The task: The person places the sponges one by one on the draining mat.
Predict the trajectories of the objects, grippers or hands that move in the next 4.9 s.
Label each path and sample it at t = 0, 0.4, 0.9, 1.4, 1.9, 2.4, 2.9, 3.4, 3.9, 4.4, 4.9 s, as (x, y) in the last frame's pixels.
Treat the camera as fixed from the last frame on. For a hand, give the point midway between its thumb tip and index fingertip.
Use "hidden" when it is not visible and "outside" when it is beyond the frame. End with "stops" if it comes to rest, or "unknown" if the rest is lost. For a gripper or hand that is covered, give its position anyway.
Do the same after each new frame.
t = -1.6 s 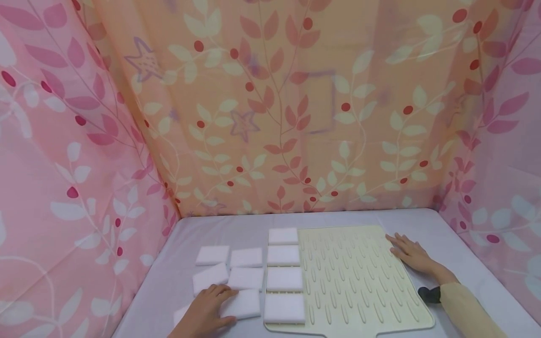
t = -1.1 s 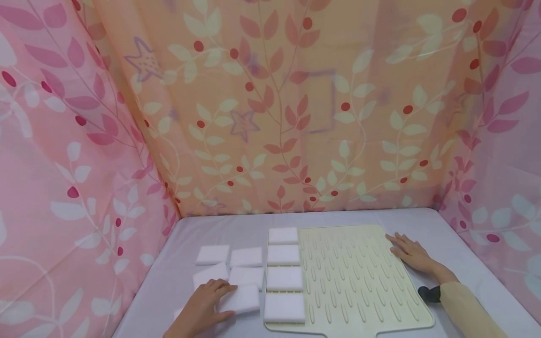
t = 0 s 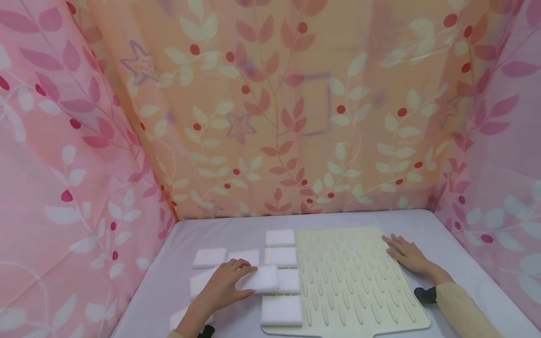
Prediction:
white rectangular sponge: (259, 279) (269, 273) (280, 265) (294, 260) (302, 250) (306, 242) (309, 237) stops
left hand: (254, 282) (264, 275) (276, 269) (289, 263) (298, 254) (302, 245) (305, 240) stops

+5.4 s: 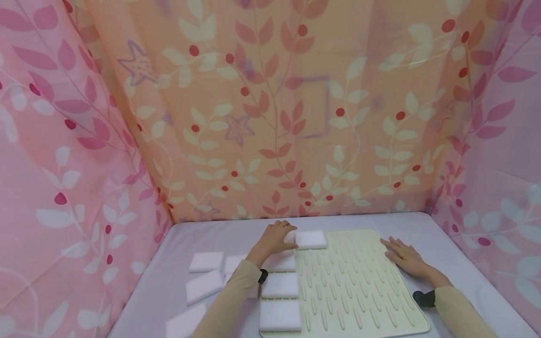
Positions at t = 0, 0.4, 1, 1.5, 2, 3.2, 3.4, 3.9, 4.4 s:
left hand: (297, 239) (295, 246) (287, 255) (278, 260) (267, 269) (231, 294) (225, 300) (211, 312) (202, 320)

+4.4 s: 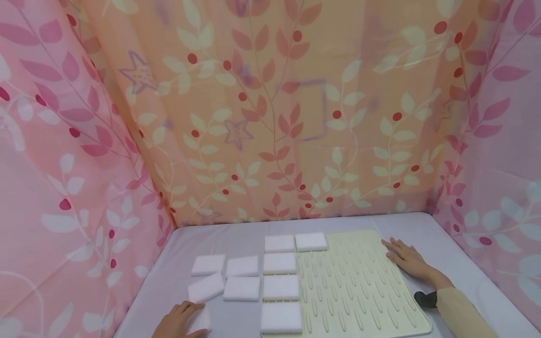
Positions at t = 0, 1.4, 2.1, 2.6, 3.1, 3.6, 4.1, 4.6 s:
white rectangular sponge: (193, 323) (200, 315) (219, 301) (235, 290) (253, 282) (267, 274) (282, 266) (296, 261)
left hand: (204, 322) (201, 318) (219, 305) (235, 294) (254, 285) (268, 276) (284, 271) (297, 266)

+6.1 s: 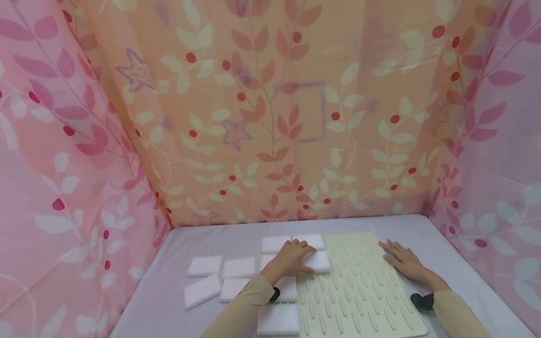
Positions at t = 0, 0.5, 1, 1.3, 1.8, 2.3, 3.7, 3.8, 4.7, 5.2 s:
white rectangular sponge: (205, 266) (205, 266) (205, 266) (205, 266) (205, 266) (205, 266) (205, 266) (206, 265) (204, 259) (212, 254)
left hand: (315, 265) (315, 265) (311, 256) (301, 250) (276, 259) (247, 264) (201, 266) (201, 267) (199, 263) (208, 259)

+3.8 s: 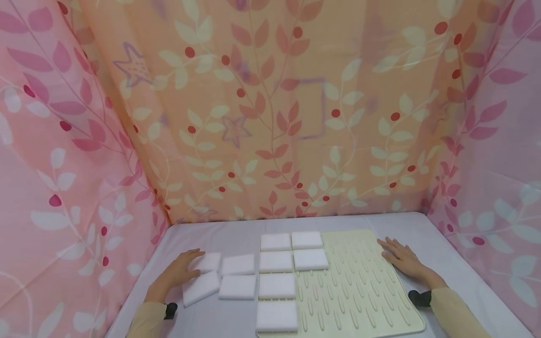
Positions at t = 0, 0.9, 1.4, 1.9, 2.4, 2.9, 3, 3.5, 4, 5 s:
white rectangular sponge: (205, 262) (203, 256) (211, 252) (221, 250) (234, 251) (251, 250) (254, 251) (273, 254) (292, 259) (316, 278)
left hand: (199, 264) (198, 260) (206, 257) (216, 255) (229, 255) (246, 255) (249, 255) (269, 258) (288, 263) (314, 281)

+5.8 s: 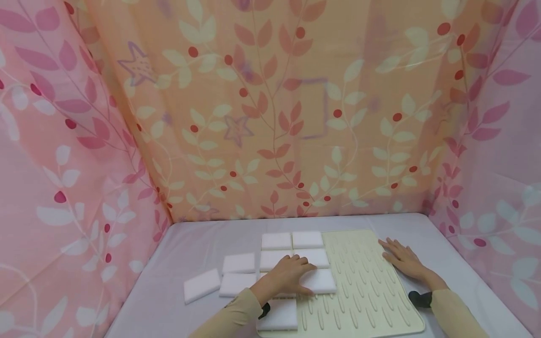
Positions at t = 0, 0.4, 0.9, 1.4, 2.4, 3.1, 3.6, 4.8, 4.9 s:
white rectangular sponge: (238, 263) (238, 263) (238, 263) (238, 263) (238, 263) (241, 261) (241, 258) (255, 256) (257, 257)
left hand: (315, 284) (314, 283) (302, 271) (283, 266) (247, 262) (243, 264) (242, 260) (257, 258) (260, 260)

